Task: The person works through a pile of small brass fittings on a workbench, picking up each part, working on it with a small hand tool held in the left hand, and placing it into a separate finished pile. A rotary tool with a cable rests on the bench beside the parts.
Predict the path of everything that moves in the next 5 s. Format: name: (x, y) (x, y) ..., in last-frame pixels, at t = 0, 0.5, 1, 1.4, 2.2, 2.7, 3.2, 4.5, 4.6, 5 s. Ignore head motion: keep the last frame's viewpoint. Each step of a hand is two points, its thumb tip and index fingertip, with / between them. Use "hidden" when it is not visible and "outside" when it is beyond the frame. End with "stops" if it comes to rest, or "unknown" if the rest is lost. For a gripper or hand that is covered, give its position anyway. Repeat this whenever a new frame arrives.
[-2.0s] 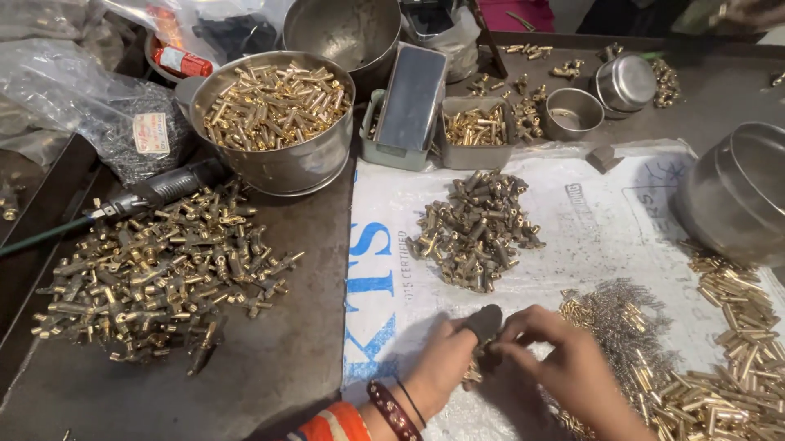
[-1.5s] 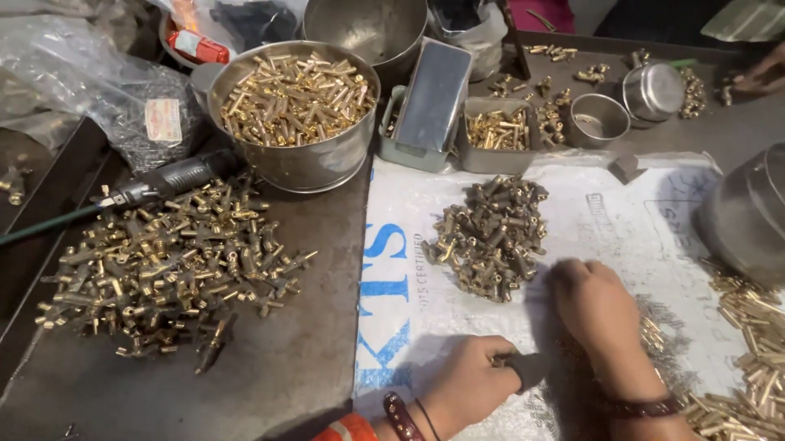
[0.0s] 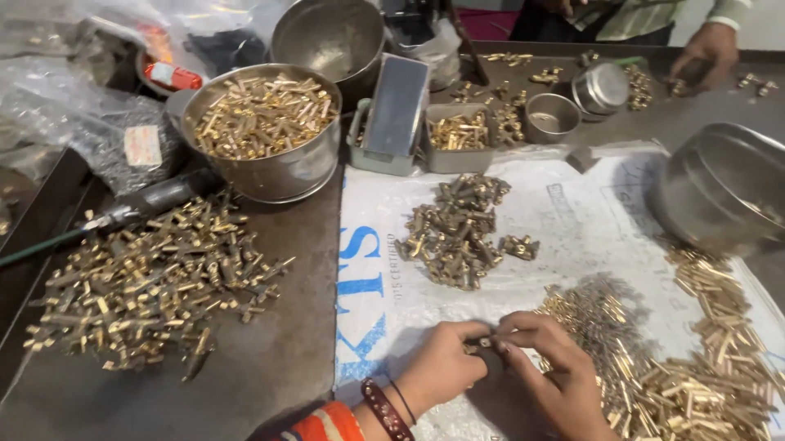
small brass valve fitting: (483, 344) (485, 343) (484, 344) (481, 339) (489, 350) (497, 358) (494, 363) (470, 363) (469, 360) (471, 368)
left hand: (490, 360)/(499, 343) (486, 361)/(499, 344) (491, 360)/(492, 350) (486, 352)/(491, 342) (492, 369)/(499, 355) (496, 378)/(503, 359) (503, 381)/(512, 374) (475, 326)/(489, 341) (469, 323)/(485, 334) (478, 318)/(491, 339)
right hand: (510, 353)/(507, 341) (711, 333)/(711, 322) (675, 329)/(672, 324) (662, 310)/(663, 300) (606, 328)/(602, 310) (532, 346)/(524, 346) (519, 362)/(509, 352) (522, 344)/(520, 326) (512, 352)/(510, 338) (497, 361)/(504, 343)

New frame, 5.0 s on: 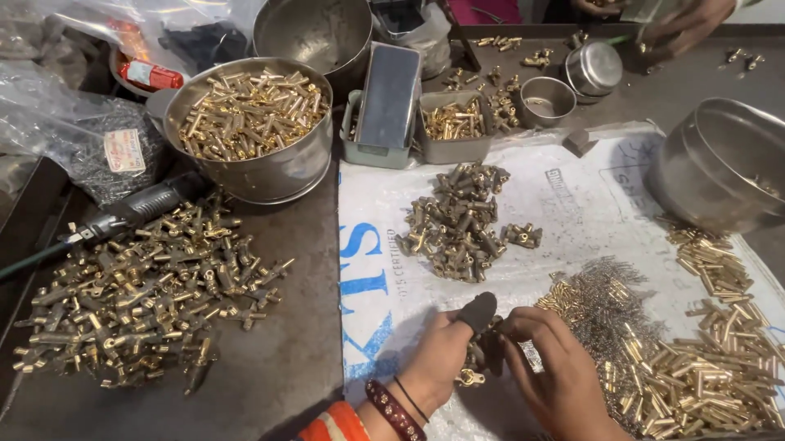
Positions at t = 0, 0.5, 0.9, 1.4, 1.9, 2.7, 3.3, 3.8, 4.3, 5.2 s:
small brass valve fitting: (481, 355) (481, 361) (483, 361) (480, 367) (474, 366) (469, 346) (304, 256) hidden hidden hidden
small brass valve fitting: (514, 234) (514, 234) (514, 234) (514, 234) (514, 234) (462, 308) hidden hidden (531, 377) (530, 363)
left hand: (484, 305)/(499, 325) (488, 324)/(501, 337) (491, 320)/(504, 338) (491, 326)/(506, 342) (488, 328)/(498, 349) (490, 315)/(501, 299) (316, 273)/(322, 238) (368, 278)/(362, 248) (540, 402)/(549, 374) (546, 388)/(559, 371)
right hand: (507, 346)/(513, 328) (512, 355)/(513, 341) (512, 354)/(513, 343) (513, 362)/(515, 346) (501, 361)/(508, 350) (540, 300)/(534, 284) (529, 342)/(529, 328) (518, 345)/(519, 332) (567, 386)/(553, 374) (699, 313)/(701, 302)

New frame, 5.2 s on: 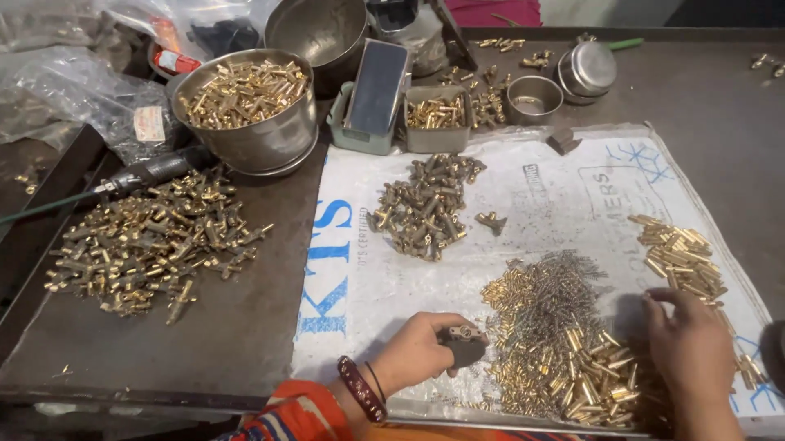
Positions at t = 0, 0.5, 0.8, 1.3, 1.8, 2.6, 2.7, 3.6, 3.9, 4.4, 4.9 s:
small brass valve fitting: (461, 333) (462, 336) (467, 339) (463, 360) (438, 322) (433, 329) (434, 331) (441, 345) hidden hidden hidden
left hand: (470, 355)/(486, 342) (466, 352)/(475, 338) (470, 356)/(484, 335) (466, 351)/(472, 362) (443, 298)/(451, 324) (432, 307)/(441, 316) (434, 305)/(439, 319) (448, 309)/(459, 325) (433, 318)/(454, 307) (434, 319)/(455, 304) (397, 271)/(413, 262)
right hand: (646, 306)/(653, 297) (495, 339)/(487, 326) (496, 336)/(489, 322) (475, 362)/(470, 341) (505, 258)/(507, 253) (450, 332)/(453, 319) (449, 330)/(452, 319) (452, 340)/(459, 320) (690, 304)/(684, 299) outside (487, 217)/(485, 193)

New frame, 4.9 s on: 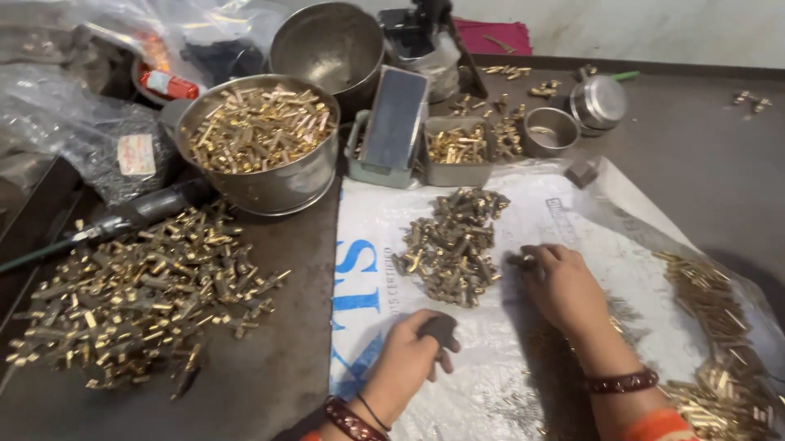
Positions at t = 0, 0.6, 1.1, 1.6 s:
small brass valve fitting: (522, 261) (440, 326) (449, 332) (471, 351)
left hand: (438, 337)/(454, 325) (452, 336)/(444, 318) (451, 344)/(448, 333) (465, 365)/(469, 349)
right hand: (528, 274)/(524, 249) (497, 344)/(497, 332) (464, 422)/(460, 399) (480, 354)/(483, 334)

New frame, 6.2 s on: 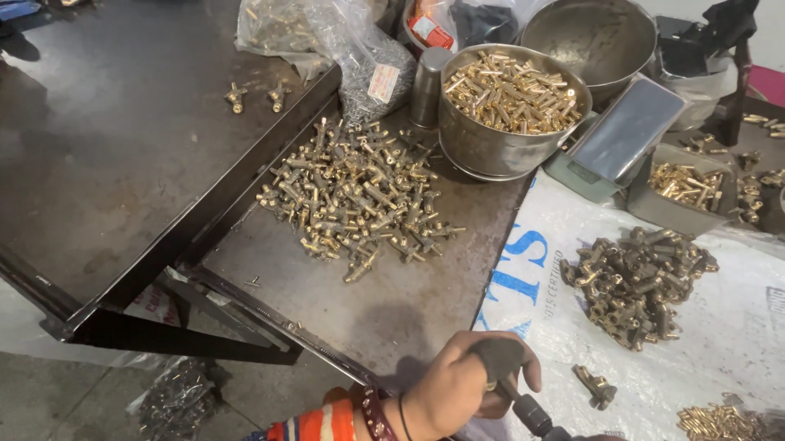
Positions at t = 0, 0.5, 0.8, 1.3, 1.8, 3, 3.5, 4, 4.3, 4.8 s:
black rotary tool with green cable: hidden hidden hidden (393, 234) (152, 154) (179, 148) stops
small brass valve fitting: (595, 387) (595, 387) (595, 387) (595, 387) (595, 387) (523, 265) (543, 341) (549, 336) (554, 332) (577, 363)
left hand: (516, 349)/(530, 387) (715, 371)/(733, 361) (601, 391)/(598, 411) (391, 294)/(396, 277) (180, 144)/(181, 137) (524, 281)/(538, 258) (544, 353)/(556, 336) (549, 346)/(554, 334) (544, 346)/(556, 327) (554, 374)/(571, 348)

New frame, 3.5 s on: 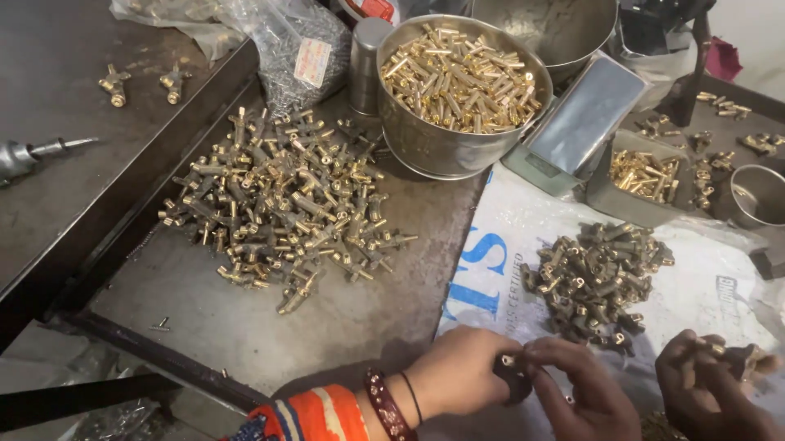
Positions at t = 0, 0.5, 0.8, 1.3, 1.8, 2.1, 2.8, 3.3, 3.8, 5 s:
small brass valve fitting: (508, 363) (514, 358) (520, 354) (542, 381) (540, 390) (542, 392) (547, 395) (532, 370) (517, 345) hidden
left hand: (511, 389)/(523, 365) (516, 380)/(521, 363) (510, 378)/(522, 353) (521, 403)/(537, 370) (524, 398)/(537, 380) (521, 391)/(535, 382) (522, 394)/(534, 387) (522, 396)/(531, 381) (503, 363)/(515, 338) (513, 399)/(523, 371)
right hand: (537, 376)/(538, 356) (536, 376)/(534, 358) (576, 273)/(573, 247) (600, 237)/(598, 229) (606, 241)/(598, 235) (601, 242)/(604, 221) (587, 260)/(575, 250) (558, 287)/(556, 270) (540, 284)/(541, 265) (520, 271)/(517, 249)

